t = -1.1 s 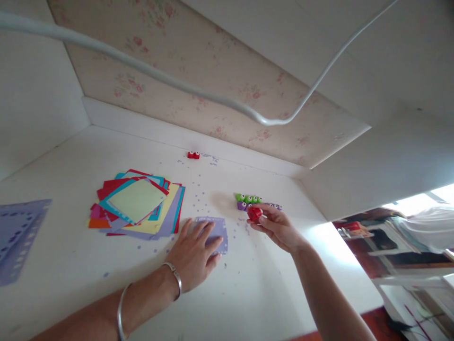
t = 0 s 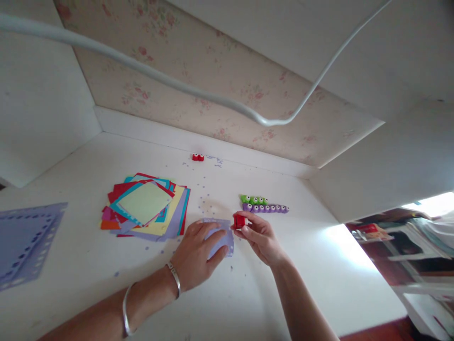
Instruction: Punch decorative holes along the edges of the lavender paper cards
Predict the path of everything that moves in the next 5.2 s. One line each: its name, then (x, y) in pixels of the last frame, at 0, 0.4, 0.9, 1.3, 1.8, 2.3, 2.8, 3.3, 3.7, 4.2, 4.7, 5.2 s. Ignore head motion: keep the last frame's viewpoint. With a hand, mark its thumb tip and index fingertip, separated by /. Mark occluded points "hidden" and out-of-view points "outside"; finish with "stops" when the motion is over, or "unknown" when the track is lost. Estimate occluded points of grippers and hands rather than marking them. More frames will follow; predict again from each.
small red craft punch: (240, 221) (228, 229) (225, 233) (229, 240) (261, 240) (260, 240) (261, 238) (241, 237) (234, 238) (232, 237) (229, 238) (228, 240)
left hand: (225, 248)/(228, 234) (224, 239)/(224, 222) (225, 242)/(227, 226) (228, 247)/(228, 232) (225, 249)/(228, 239) (224, 248)/(225, 241) (224, 245)/(226, 245) (226, 245)/(228, 245) (222, 244)/(229, 238) (221, 244)/(228, 241) (221, 239)/(224, 237) (220, 238)/(222, 240)
right hand: (243, 228)/(240, 214) (237, 230)/(229, 221) (233, 235)/(227, 219) (237, 239)/(231, 232) (264, 237)/(261, 235) (263, 237)/(259, 235) (265, 238)/(258, 228) (247, 234)/(239, 232) (239, 236)/(232, 233) (238, 236)/(230, 233) (233, 238)/(227, 233) (229, 241)/(225, 235)

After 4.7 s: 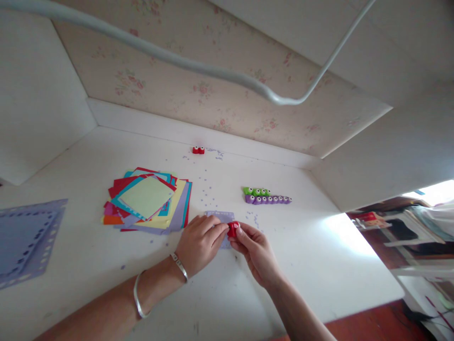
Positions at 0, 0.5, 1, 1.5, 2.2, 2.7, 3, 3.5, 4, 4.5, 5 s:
small red craft punch: (233, 229) (232, 232) (243, 224) (248, 222) (287, 189) (275, 183) (272, 183) (273, 183) (275, 188) stops
left hand: (226, 231)/(228, 229) (225, 230)/(226, 232) (224, 228)/(225, 229) (226, 229)/(226, 231) (225, 230)/(226, 233) (226, 230)/(227, 235) (225, 229)/(227, 233) (225, 230)/(227, 234) (224, 231)/(227, 234) (223, 243)/(228, 242) (224, 244)/(231, 228)
right hand: (238, 229)/(231, 225) (234, 233)/(229, 227) (248, 224)/(242, 221) (251, 226)/(244, 214) (290, 189)/(286, 180) (274, 183)/(271, 180) (274, 182)/(273, 183) (273, 183)/(271, 182) (276, 191)/(269, 185) (229, 158)/(224, 153) (207, 155)/(205, 152)

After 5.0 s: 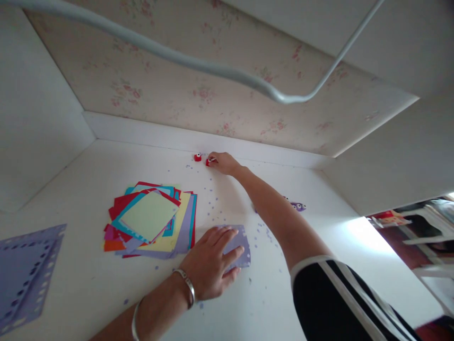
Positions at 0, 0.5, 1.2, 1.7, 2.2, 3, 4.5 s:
small red craft punch: (209, 162) (253, 222) (251, 225) (250, 228) (249, 228) (246, 229) (239, 236)
left hand: (236, 268)/(243, 248) (233, 253)/(235, 231) (228, 232)/(225, 228) (228, 232)/(226, 229) (227, 232)/(226, 229) (227, 232)/(226, 228) (237, 262)/(238, 247)
right hand: (211, 163)/(209, 160) (260, 221)/(257, 216) (255, 228)/(255, 223) (252, 232)/(254, 228) (251, 231)/(252, 228) (248, 232)/(249, 229) (244, 234)/(238, 232)

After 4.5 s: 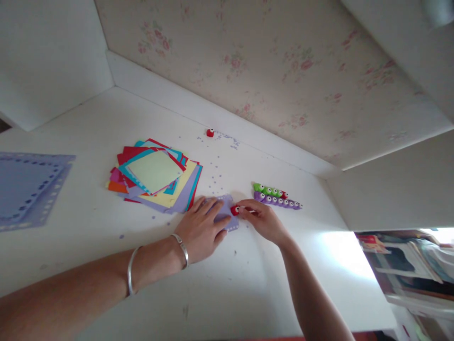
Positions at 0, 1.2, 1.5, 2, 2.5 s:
left hand: (228, 232)/(232, 220) (228, 233)/(233, 224) (228, 233)/(232, 224) (232, 240)/(236, 223) (231, 241)/(234, 223)

